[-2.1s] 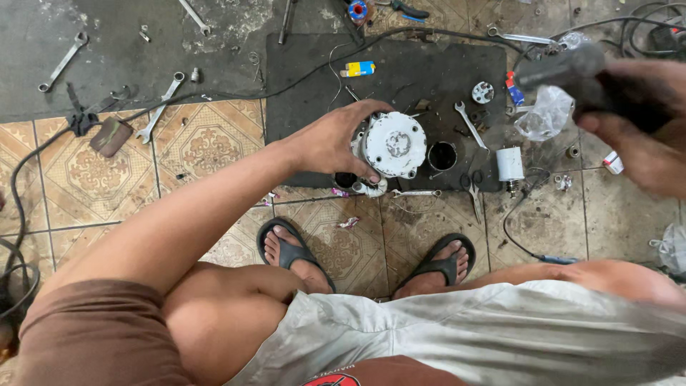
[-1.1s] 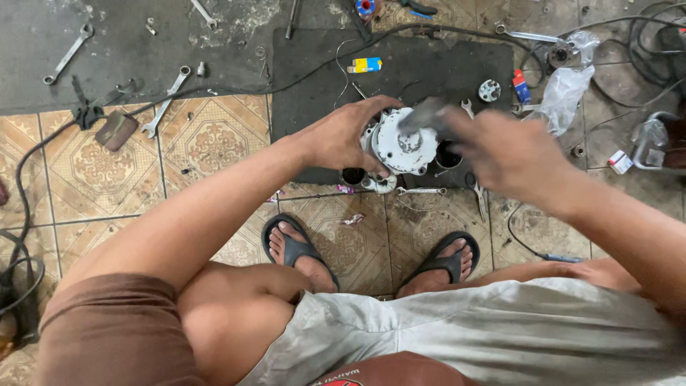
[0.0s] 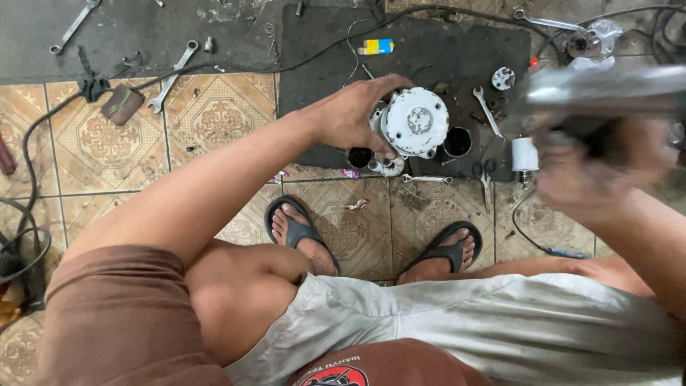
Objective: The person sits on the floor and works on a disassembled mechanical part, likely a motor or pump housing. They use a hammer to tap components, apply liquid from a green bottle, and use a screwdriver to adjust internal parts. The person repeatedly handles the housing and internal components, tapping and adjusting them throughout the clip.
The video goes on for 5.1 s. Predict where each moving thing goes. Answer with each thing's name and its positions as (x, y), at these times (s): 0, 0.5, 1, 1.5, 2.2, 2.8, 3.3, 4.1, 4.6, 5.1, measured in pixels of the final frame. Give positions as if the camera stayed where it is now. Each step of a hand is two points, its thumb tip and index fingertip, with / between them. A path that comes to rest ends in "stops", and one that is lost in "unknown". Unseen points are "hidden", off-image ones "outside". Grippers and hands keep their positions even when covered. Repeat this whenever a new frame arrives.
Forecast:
small metal hammer: (595, 107) (442, 112) (559, 69) (468, 134) (543, 84) (507, 141) (479, 217) (459, 201) stops
left hand: (388, 158)/(412, 85) (387, 159)/(408, 87) (387, 161)/(409, 88) (386, 160)/(409, 88) (388, 163)/(410, 90) (377, 164)/(398, 78) (301, 213)/(306, 140) (321, 246)/(332, 192) (315, 244)/(321, 186) (322, 241)/(327, 187)
right hand: (477, 140)/(459, 115) (468, 134)/(450, 97) (527, 115)/(532, 78) (470, 147)/(451, 111) (497, 121)/(502, 79) (523, 160)/(529, 140) (479, 228)/(491, 229) (476, 134)/(470, 127) (425, 133)/(417, 124) (411, 136)/(401, 119)

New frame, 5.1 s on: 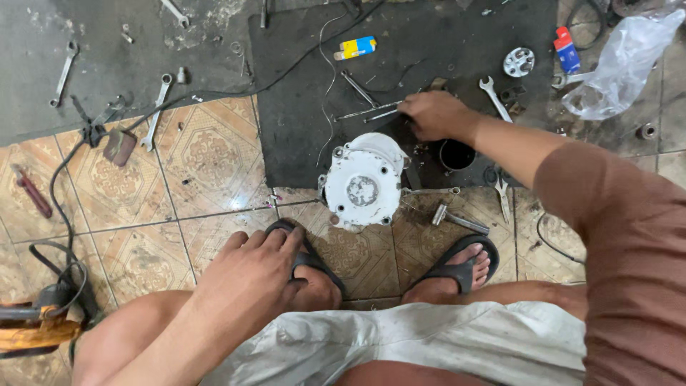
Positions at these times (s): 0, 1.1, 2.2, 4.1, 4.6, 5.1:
left hand: (295, 288)/(298, 226) (303, 280)/(308, 245) (338, 214)/(339, 196) (335, 197)/(345, 179) (336, 197)/(338, 183) (332, 209)/(348, 195)
right hand: (416, 128)/(403, 110) (384, 215)/(357, 195) (533, 51)/(535, 36) unknown

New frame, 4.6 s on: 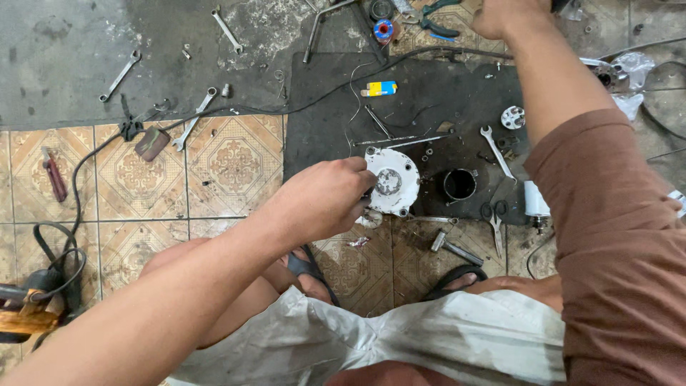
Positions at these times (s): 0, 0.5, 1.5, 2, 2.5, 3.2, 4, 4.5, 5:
green-handled screwdriver: hidden hidden hidden hidden (539, 7) (459, 174) (420, 179) (392, 209) (373, 188)
left hand: (358, 203)/(361, 192) (354, 213)/(368, 202) (358, 200)/(364, 193) (352, 207)/(375, 198) (358, 177)/(370, 164) (397, 208)/(400, 190) (381, 193)/(381, 187) (375, 193)/(390, 191) (388, 192)/(381, 184)

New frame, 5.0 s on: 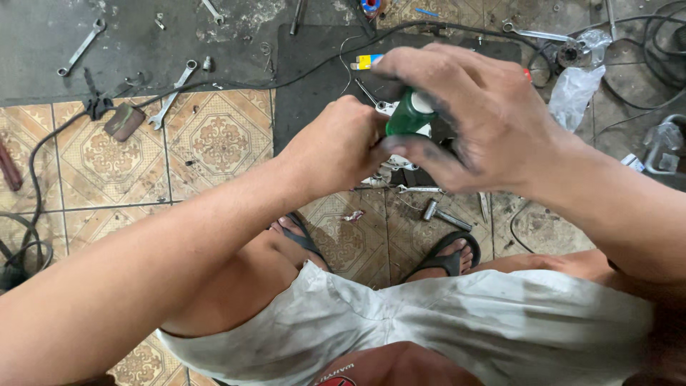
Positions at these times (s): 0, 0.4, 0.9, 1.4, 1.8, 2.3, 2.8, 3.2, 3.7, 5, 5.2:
green-handled screwdriver: (405, 120) (414, 128) (416, 142) (413, 141) (421, 149) (546, 86) (549, 83) (550, 88) (579, 94) (577, 94) (554, 80)
left hand: (395, 149)/(387, 143) (388, 154)/(395, 148) (380, 157)/(387, 155) (370, 162)/(380, 152) (370, 159)/(374, 151) (370, 180)/(369, 161) (364, 193)/(368, 173) (370, 185)/(371, 169) (405, 153)/(400, 126) (399, 131)/(401, 133) (401, 130)/(404, 122)
right hand: (384, 134)/(383, 53) (414, 145)/(417, 96) (423, 160)/(409, 112) (408, 182)/(416, 126) (412, 181)/(403, 120) (516, 99)/(546, 44) (546, 96)/(552, 47) (546, 95)/(559, 39) (559, 94)/(612, 30) (554, 92)/(622, 24) (535, 84)/(601, 15)

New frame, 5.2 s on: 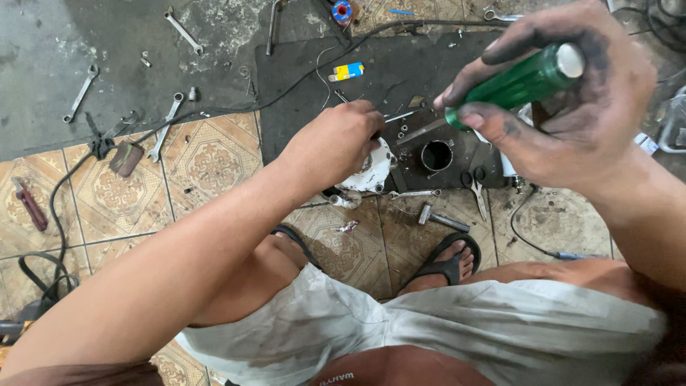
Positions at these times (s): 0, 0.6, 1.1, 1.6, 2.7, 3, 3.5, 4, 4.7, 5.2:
green-handled screwdriver: (488, 102) (442, 95) (415, 126) (408, 102) (405, 113) (401, 110) (404, 104) (399, 113) (399, 95) (379, 133)
left hand: (371, 145)/(374, 136) (371, 145)/(380, 134) (372, 150)/(380, 136) (395, 139)/(382, 137) (396, 141)/(383, 138) (391, 142)/(387, 137) (392, 142)/(388, 135) (391, 144)/(397, 137) (358, 196)/(373, 119) (351, 203)/(364, 130)
right hand: (473, 105)/(521, 36) (420, 105)/(450, 48) (416, 141)/(424, 89) (386, 121)/(398, 56) (398, 130)/(389, 69) (393, 130)/(383, 62) (401, 118)/(405, 73) (402, 124)/(388, 75) (372, 144)/(360, 120) (401, 160)/(399, 150)

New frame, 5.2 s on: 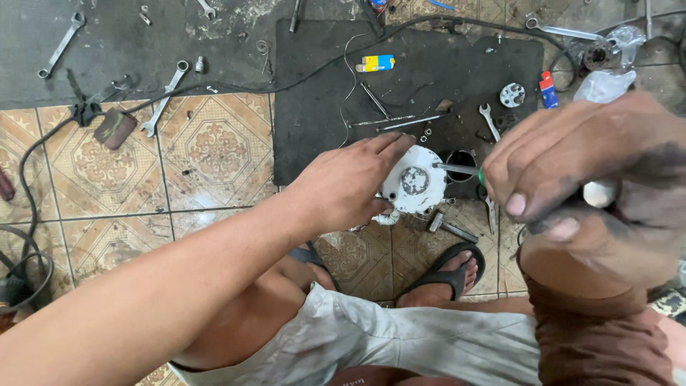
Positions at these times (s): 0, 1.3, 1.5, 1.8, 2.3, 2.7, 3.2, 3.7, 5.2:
green-handled screwdriver: (504, 178) (583, 101) (588, 97) (468, 142) (455, 136) (560, 76) (573, 122) outside (498, 198)
left hand: (382, 212)/(407, 137) (368, 206)/(390, 126) (350, 205)/(365, 127) (344, 209)/(352, 149) (334, 206)/(334, 161) (355, 149)/(352, 137) (417, 153)/(419, 150) (413, 142)/(424, 134) (380, 183)/(400, 172)

